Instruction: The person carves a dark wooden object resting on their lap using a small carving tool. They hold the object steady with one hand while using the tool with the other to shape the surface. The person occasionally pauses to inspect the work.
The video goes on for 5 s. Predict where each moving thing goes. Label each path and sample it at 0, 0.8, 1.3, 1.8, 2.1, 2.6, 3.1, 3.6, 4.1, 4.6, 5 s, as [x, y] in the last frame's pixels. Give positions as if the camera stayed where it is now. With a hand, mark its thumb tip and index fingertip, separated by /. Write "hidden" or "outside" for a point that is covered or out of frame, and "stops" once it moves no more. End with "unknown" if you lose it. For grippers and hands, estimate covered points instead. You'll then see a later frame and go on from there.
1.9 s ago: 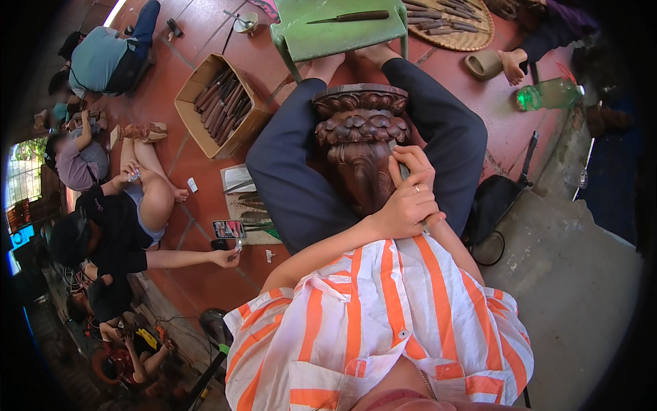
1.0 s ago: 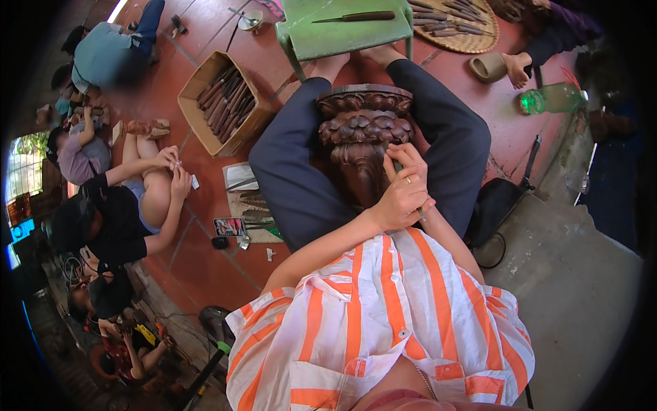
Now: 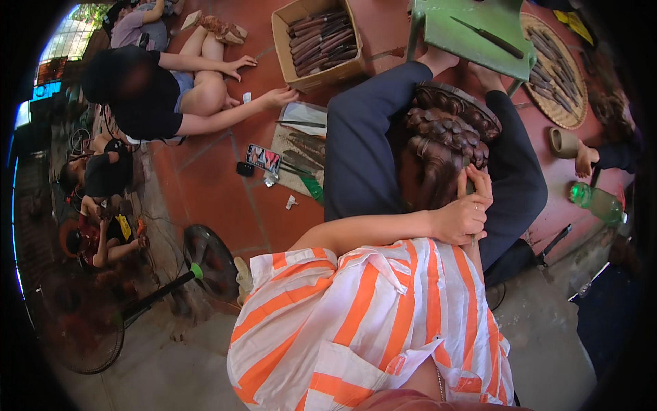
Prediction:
flat metal carving chisel: [471, 193] [474, 201] [459, 188] [457, 192] [458, 193] [462, 192] [460, 192] [475, 216] [463, 216] [478, 196] [476, 193]
dark carved wooden piece: [448, 141] [448, 141] [448, 141] [448, 141] [448, 141] [448, 141] [448, 141] [448, 141] [448, 141] [450, 150] [431, 144]
left hand: [485, 234]/[475, 230] [480, 251]/[476, 243] [468, 218]/[455, 215] [468, 221]/[456, 220] [467, 221]/[457, 220] [467, 221]/[458, 220] [463, 224]/[460, 220] [466, 161]/[472, 129] [455, 215]/[479, 208] [465, 160]/[480, 141] [451, 90]/[440, 84]
right hand: [464, 169]/[469, 167] [467, 183]/[477, 179] [456, 171]/[468, 160] [455, 172]/[465, 162] [454, 172]/[466, 163] [456, 173]/[471, 165] [453, 169]/[464, 164] [465, 188]/[467, 185] [459, 176]/[469, 168] [471, 169]/[469, 165] [471, 167]/[461, 167]

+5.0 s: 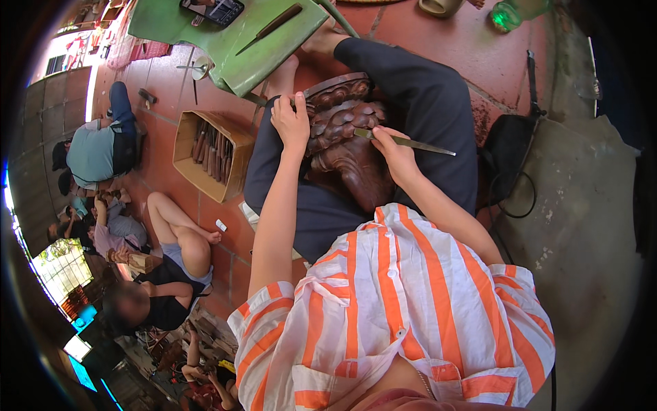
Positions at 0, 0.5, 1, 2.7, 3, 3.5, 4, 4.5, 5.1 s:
flat metal carving chisel: [404, 142] [400, 143] [404, 143] [406, 141] [407, 140] [401, 141] [406, 145] [408, 146] [417, 137]
right hand: [376, 128]/[371, 136] [373, 130]/[369, 131] [377, 129]/[374, 126] [380, 127]/[378, 128] [381, 126]/[377, 127] [376, 130]/[372, 129] [380, 132]/[376, 128] [380, 133]/[378, 126] [387, 129]/[384, 134]

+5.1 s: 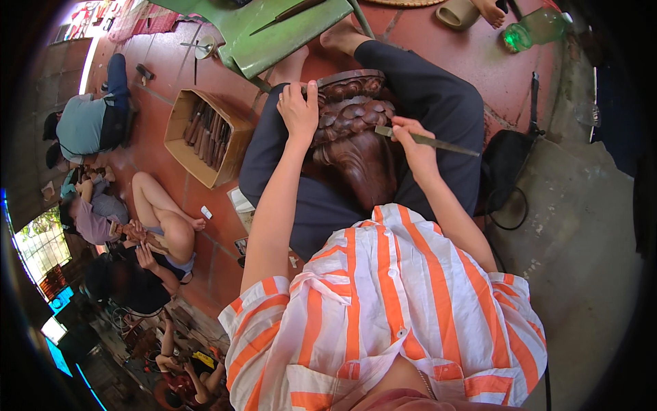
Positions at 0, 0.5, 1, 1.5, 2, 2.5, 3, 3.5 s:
flat metal carving chisel: [424, 141] [406, 106] [397, 92] stops
right hand: [396, 129]/[391, 134] [374, 115]/[376, 120] [371, 105]/[372, 110] [368, 106]/[373, 113] [371, 107]/[369, 109] stops

